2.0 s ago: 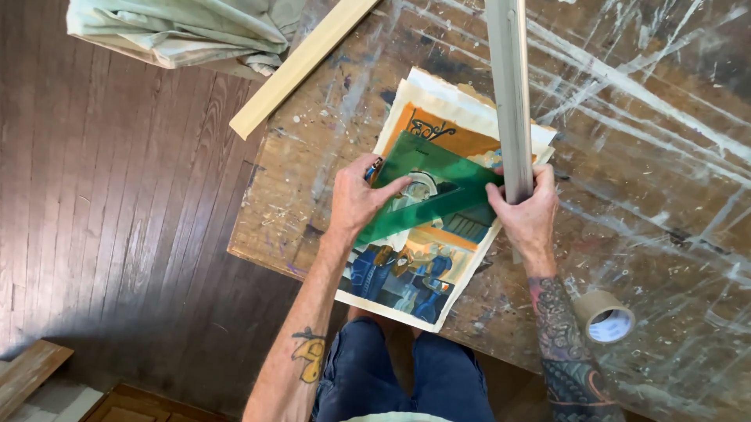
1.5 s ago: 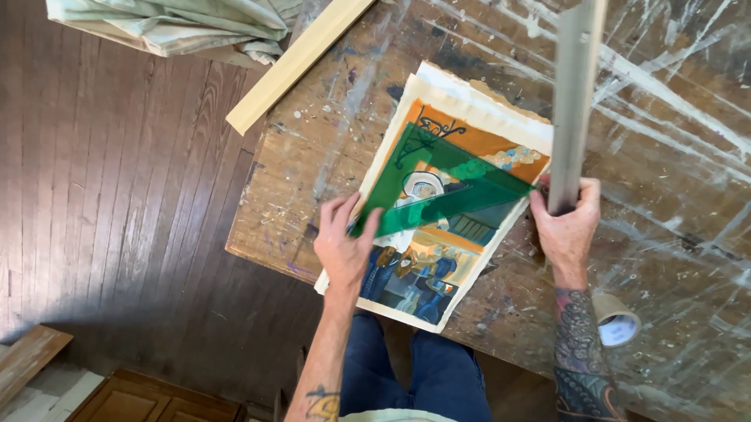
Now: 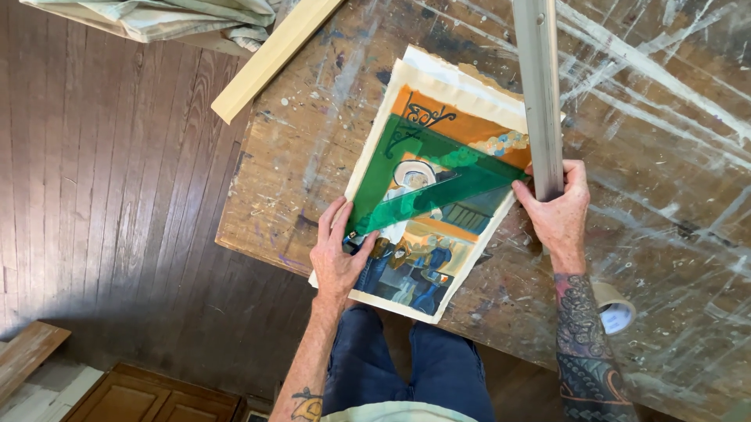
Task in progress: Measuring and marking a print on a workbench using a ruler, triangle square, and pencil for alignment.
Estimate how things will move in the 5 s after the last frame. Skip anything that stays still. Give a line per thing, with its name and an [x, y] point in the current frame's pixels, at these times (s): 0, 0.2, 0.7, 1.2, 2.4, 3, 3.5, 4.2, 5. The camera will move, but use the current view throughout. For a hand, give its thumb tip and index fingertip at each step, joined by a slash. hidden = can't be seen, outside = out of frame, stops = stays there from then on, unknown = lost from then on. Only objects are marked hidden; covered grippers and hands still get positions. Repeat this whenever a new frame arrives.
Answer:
green transparent triangle square: [422, 178] [420, 177] [412, 185] stops
long metal ruler: [541, 94] [541, 95] [520, 106] [520, 109] [515, 113] [514, 114] [514, 112] [511, 115] [470, 147]
blue pencil: [351, 240] [351, 240] [343, 247] [343, 250] [329, 261] stops
left hand: [379, 232]/[352, 201] [378, 232]/[351, 202] [367, 237]/[342, 210] [364, 241]/[342, 210] [353, 251]/[329, 227] [349, 249]/[334, 230] stops
right hand: [517, 184]/[545, 169] [514, 184]/[544, 169] [503, 195]/[530, 179] [503, 196]/[529, 180] [500, 198]/[527, 182] [500, 198]/[528, 182] [499, 198]/[527, 182] [498, 200]/[527, 182] [494, 168]/[497, 138]

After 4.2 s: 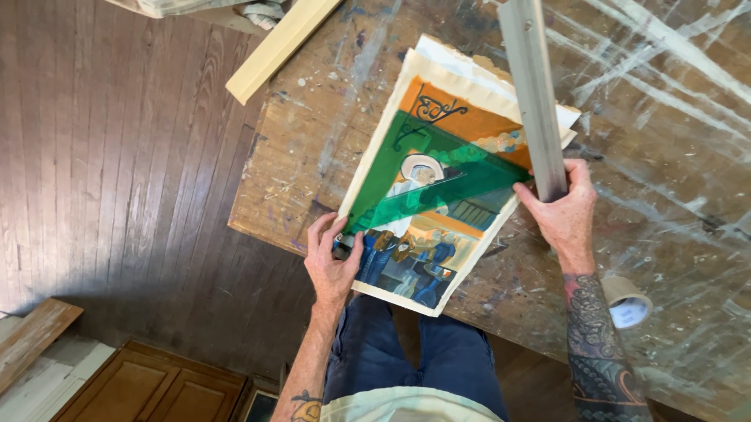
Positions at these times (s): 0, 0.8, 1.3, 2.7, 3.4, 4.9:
long metal ruler: [535, 100] [490, 132] [487, 130] [488, 128] [487, 126] [482, 133]
blue pencil: [339, 245] [343, 242] [336, 199] hidden [366, 210] [396, 203]
left hand: [360, 233]/[346, 218] [364, 231]/[349, 214] [343, 176]/[353, 160] [355, 173]/[369, 150] [372, 192]/[386, 169] [399, 183]/[422, 163]
right hand: [517, 188]/[548, 170] [514, 155]/[520, 123] [515, 166]/[552, 138] [482, 165]/[523, 136] [474, 156]/[506, 123] [488, 198]/[532, 160]

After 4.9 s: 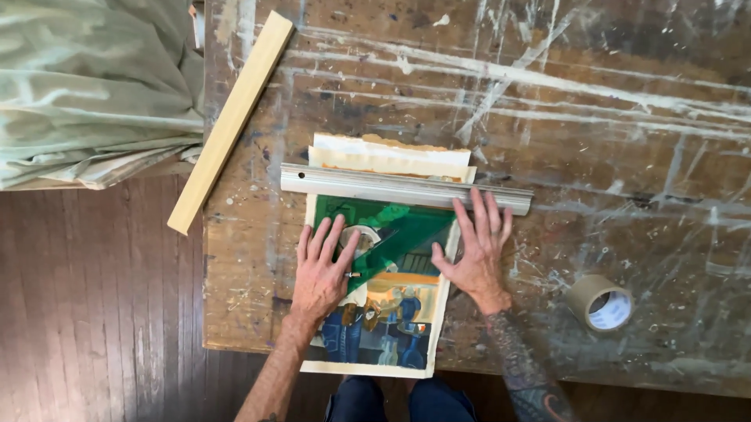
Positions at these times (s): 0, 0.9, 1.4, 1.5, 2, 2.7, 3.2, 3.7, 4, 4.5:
blue pencil: [350, 275] [353, 266] [353, 266] [353, 265] [319, 236] [322, 234] [308, 232] [306, 219] stops
left hand: [347, 256]/[360, 232] [351, 248]/[363, 224] [352, 247]/[363, 223] [351, 247]/[363, 223] [313, 217]/[328, 193] [314, 214]/[321, 189] [307, 212]/[310, 184] [312, 203]/[311, 172] stops
right hand: [434, 243]/[453, 199] [415, 230]/[434, 186] [399, 224]/[398, 197] stops

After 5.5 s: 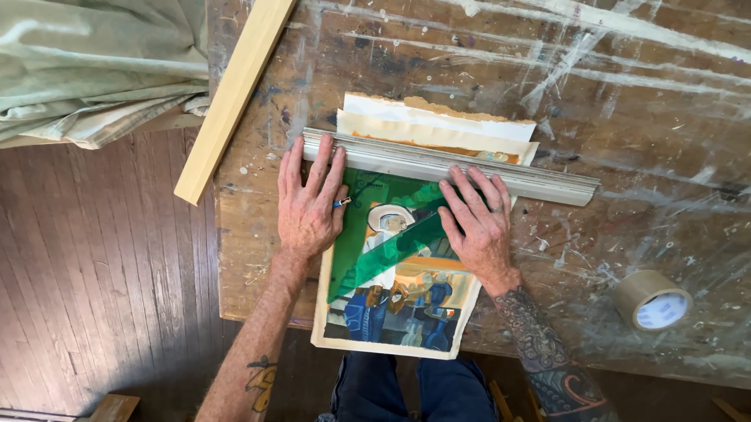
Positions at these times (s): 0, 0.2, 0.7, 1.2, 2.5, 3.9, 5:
blue pencil: [339, 203] [339, 203] [338, 202] [338, 203] [336, 202] [328, 217] hidden
left hand: [345, 185]/[344, 149] [344, 185]/[344, 148] [344, 185]/[343, 148] [348, 185]/[345, 148] [344, 185]/[343, 148] [335, 193]/[336, 161] [436, 313]/[455, 291]
right hand: [439, 204]/[437, 181] [439, 204]/[437, 181] [440, 204]/[436, 181] [446, 208]/[447, 191] [483, 214]/[492, 190] [477, 219]/[486, 198] [430, 205]/[437, 167]

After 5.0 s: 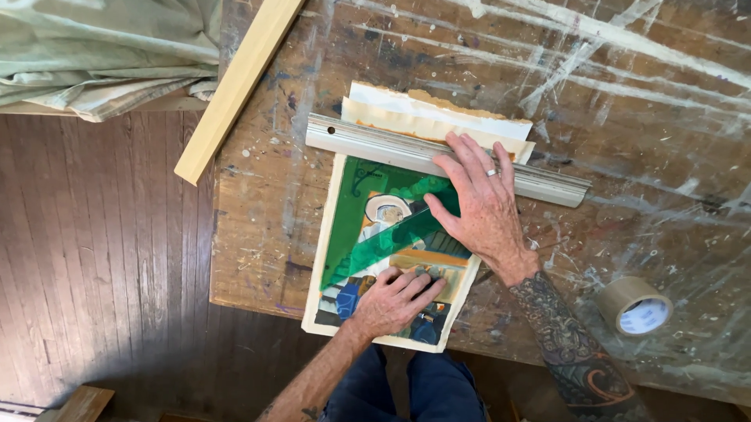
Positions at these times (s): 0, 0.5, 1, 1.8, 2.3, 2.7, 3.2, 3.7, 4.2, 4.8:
left hand: [423, 303]/[443, 282] [420, 286]/[437, 259] [421, 281]/[431, 252] stops

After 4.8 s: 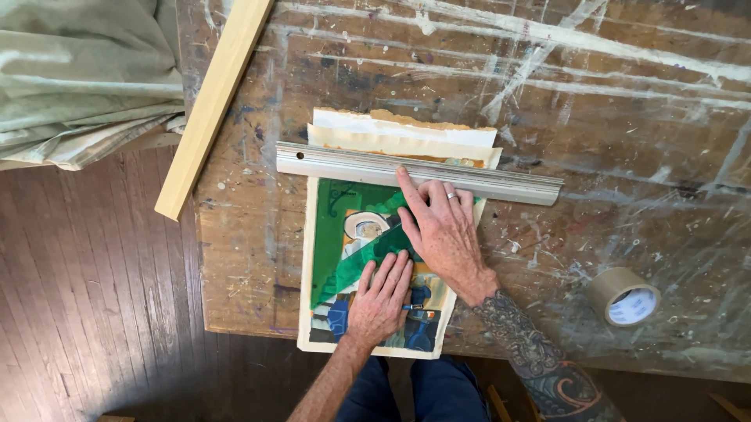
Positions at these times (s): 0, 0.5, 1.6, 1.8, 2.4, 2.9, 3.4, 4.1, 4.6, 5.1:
blue pencil: [408, 306] [408, 307] [408, 307] [408, 307] [409, 307] [408, 306] [396, 295] [395, 225] [398, 224] [432, 223]
left hand: [411, 291]/[413, 261] [410, 291]/[414, 261] [410, 291]/[413, 261] [410, 291]/[413, 260] [411, 291]/[414, 261] [411, 291]/[413, 261] [391, 275]/[399, 243] [393, 209]/[392, 174] stops
right hand: [402, 208]/[397, 173] [402, 208]/[397, 172] [401, 208]/[397, 173] [401, 208]/[397, 173] [402, 208]/[397, 173] [400, 208]/[397, 172] [402, 208]/[399, 172] [403, 211]/[399, 170] [404, 237]/[396, 209] [449, 220]/[443, 211]

